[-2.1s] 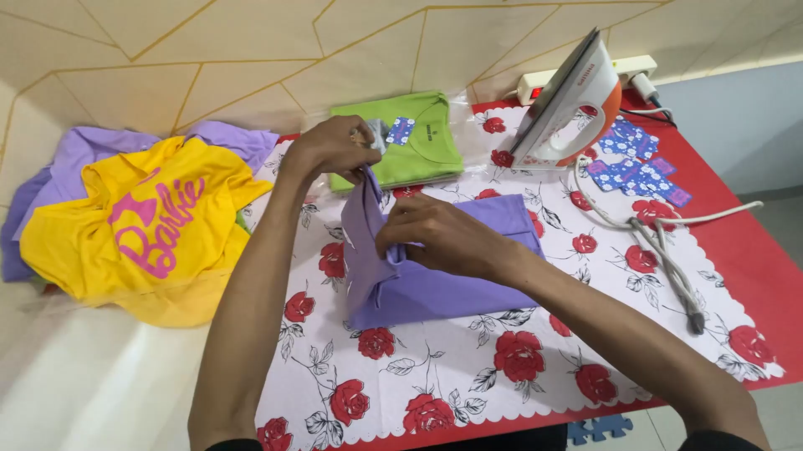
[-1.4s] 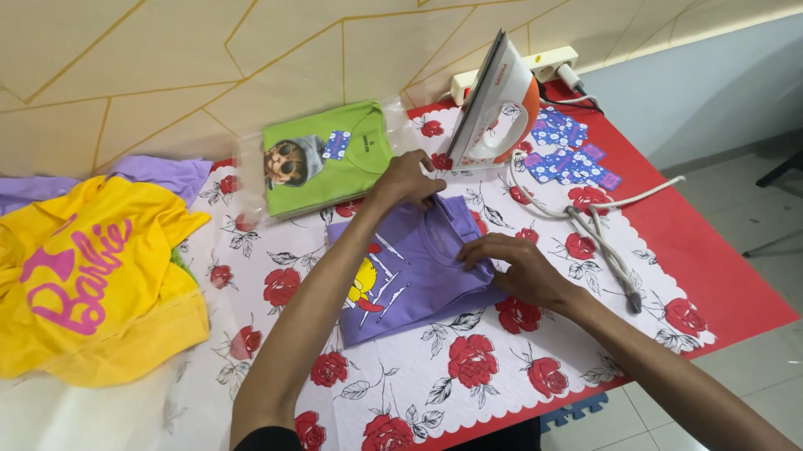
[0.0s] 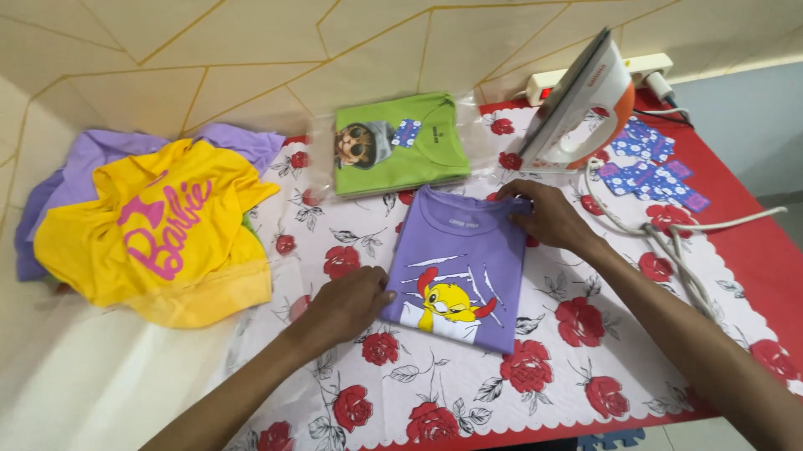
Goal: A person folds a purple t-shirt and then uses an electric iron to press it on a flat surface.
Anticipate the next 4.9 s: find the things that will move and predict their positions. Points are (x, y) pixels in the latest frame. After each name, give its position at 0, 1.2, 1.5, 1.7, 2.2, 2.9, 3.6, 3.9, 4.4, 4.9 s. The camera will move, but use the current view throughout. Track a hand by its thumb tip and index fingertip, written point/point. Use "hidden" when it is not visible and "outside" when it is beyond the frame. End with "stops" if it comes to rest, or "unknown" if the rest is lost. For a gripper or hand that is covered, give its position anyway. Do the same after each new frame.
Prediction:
purple t-shirt with yellow cartoon print: (458, 269) (463, 272) (460, 273) (460, 270) (462, 297) (463, 299) (462, 297) (443, 303) (436, 307) (419, 293)
clear plastic bag: (182, 345) (122, 368) (119, 350) stops
left hand: (390, 295)/(386, 292) (82, 316)/(38, 308) (300, 256)/(295, 235) (396, 257)/(381, 238) (409, 321)/(396, 294) (397, 238)/(387, 222) (412, 233)/(415, 214) (372, 255)/(366, 247) (428, 221)/(418, 208) (401, 210)/(399, 204)
right hand: (511, 216)/(497, 195) (527, 195)/(536, 184) (525, 204)/(538, 184) (529, 207)/(540, 187) (509, 220)/(510, 200) (505, 227)/(510, 202) (503, 221)/(507, 219) (500, 228)/(500, 223) (483, 277)/(493, 269) (492, 284)/(497, 272)

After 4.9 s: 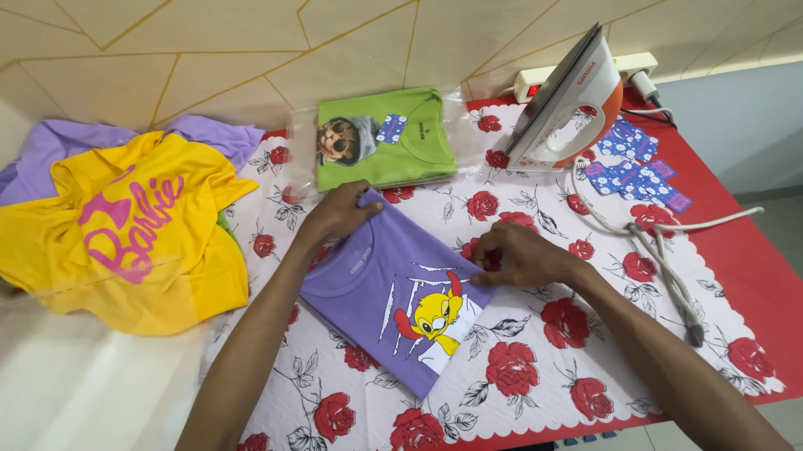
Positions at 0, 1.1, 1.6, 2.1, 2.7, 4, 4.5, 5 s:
purple t-shirt with yellow cartoon print: (399, 294) (427, 263) (416, 262) stops
white and orange electric iron: (570, 106) (570, 106) (570, 106) (570, 106) (570, 106) (568, 104) (558, 102) (452, 209)
left hand: (379, 208)/(377, 202) (368, 216)/(361, 206) (391, 251)/(406, 205) (376, 295)/(392, 199) (351, 280)/(374, 200) (347, 227)/(367, 195) (346, 220)/(366, 196) (337, 219)/(340, 210)
right hand: (473, 282)/(478, 270) (462, 251)/(462, 206) (443, 325)/(421, 252) (440, 312)/(418, 253) (433, 348)/(397, 306) (621, 78)/(593, 101) (608, 62)/(584, 91) (413, 201)/(436, 189)

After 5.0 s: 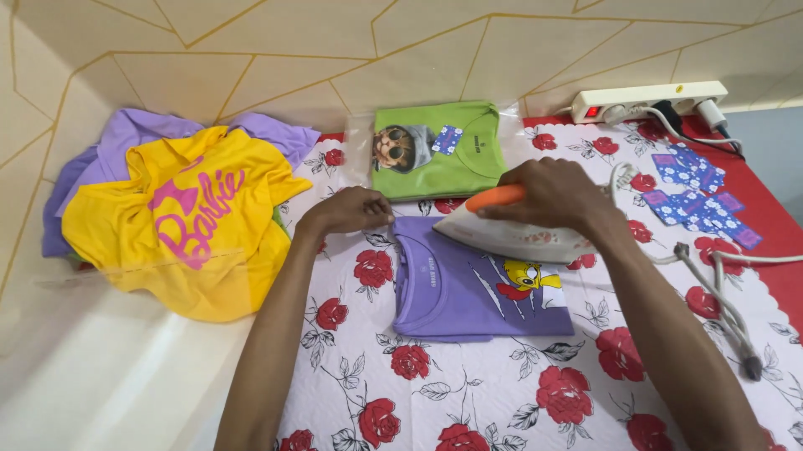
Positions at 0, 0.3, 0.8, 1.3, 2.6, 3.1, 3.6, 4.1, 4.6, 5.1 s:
white and orange electric iron: (514, 225) (501, 228) (495, 225) (482, 227) (506, 234) (521, 250) (516, 252) (539, 249) (519, 257) (509, 298)
left hand: (393, 225)/(394, 216) (397, 229)/(394, 220) (399, 225)/(396, 218) (400, 221)/(396, 219) (409, 231)/(415, 223) (411, 228)/(414, 223) (411, 225)/(413, 221) stops
right hand: (479, 215)/(499, 205) (465, 216)/(488, 200) (456, 214)/(478, 192) (441, 216)/(454, 198) (467, 224)/(469, 202) (494, 261)/(477, 234) (481, 252)/(473, 229) (505, 258)/(493, 232) (484, 265)/(471, 238) (485, 310)/(456, 286)

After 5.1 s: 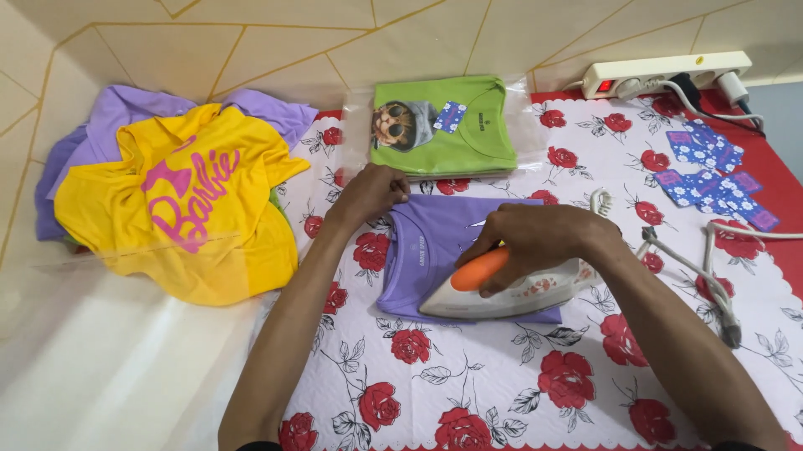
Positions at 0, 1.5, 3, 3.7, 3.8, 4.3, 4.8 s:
white and orange electric iron: (509, 283) (504, 239) (470, 201) (483, 204) (491, 202) (532, 207) (541, 212)
left hand: (407, 201)/(410, 198) (390, 197)/(395, 193) (388, 197)/(390, 194) (389, 198)/(391, 194) (389, 199)/(391, 195) (388, 198)/(391, 194) (427, 198)/(436, 196)
right hand: (485, 296)/(455, 270) (463, 230)/(456, 204) (424, 190)/(425, 168) (443, 198)/(441, 176) (452, 189)/(452, 168) (499, 187)/(497, 168) (508, 197)/(503, 175)

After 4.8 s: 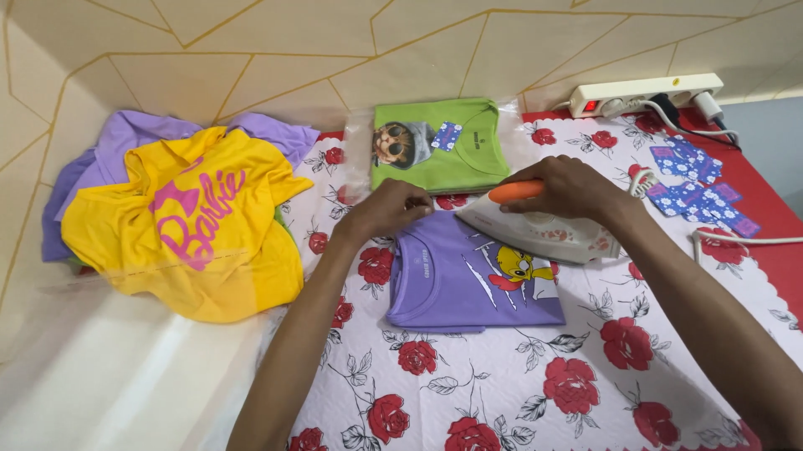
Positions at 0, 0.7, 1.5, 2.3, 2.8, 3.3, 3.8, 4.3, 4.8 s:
white and orange electric iron: (540, 223) (551, 223) (519, 239) (523, 241) (524, 244) (527, 252) (540, 285) (540, 306) (506, 314)
left hand: (429, 213)/(438, 211) (426, 238)/(429, 223) (427, 213)/(432, 214) (428, 237)/(430, 218) stops
right hand: (508, 209)/(501, 189) (515, 205)/(513, 181) (480, 227)/(475, 205) (488, 244)/(476, 215) (491, 249)/(477, 224) (493, 257)/(477, 232) (513, 294)/(492, 267) (513, 320)/(485, 292) (481, 332)/(459, 308)

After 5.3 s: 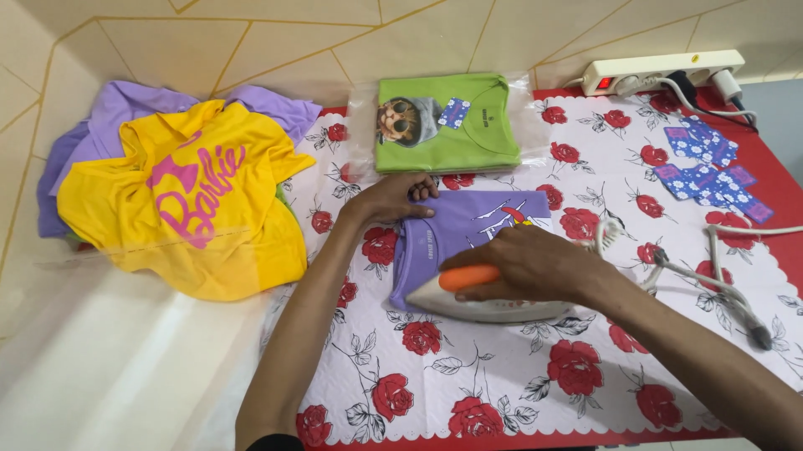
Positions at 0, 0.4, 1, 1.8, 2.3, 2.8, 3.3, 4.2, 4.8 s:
white and orange electric iron: (492, 289) (480, 282) (476, 283) (490, 260) (533, 261) (577, 261) (638, 277) (666, 101) (678, 112)
left hand: (432, 218)/(435, 199) (432, 218)/(435, 199) (433, 218)/(435, 199) (418, 153)/(433, 195) (422, 154)/(433, 193) (421, 159)/(434, 199) (422, 162)/(435, 198) (439, 203)/(439, 195) (434, 210)/(431, 199)
right hand: (458, 300)/(445, 276) (444, 278)/(435, 255) (437, 283)/(427, 259) (444, 245)/(450, 224) (487, 243)/(491, 225) (533, 240)/(543, 231) (590, 242)/(605, 231) (748, 61)/(710, 98) (745, 92)/(712, 109)

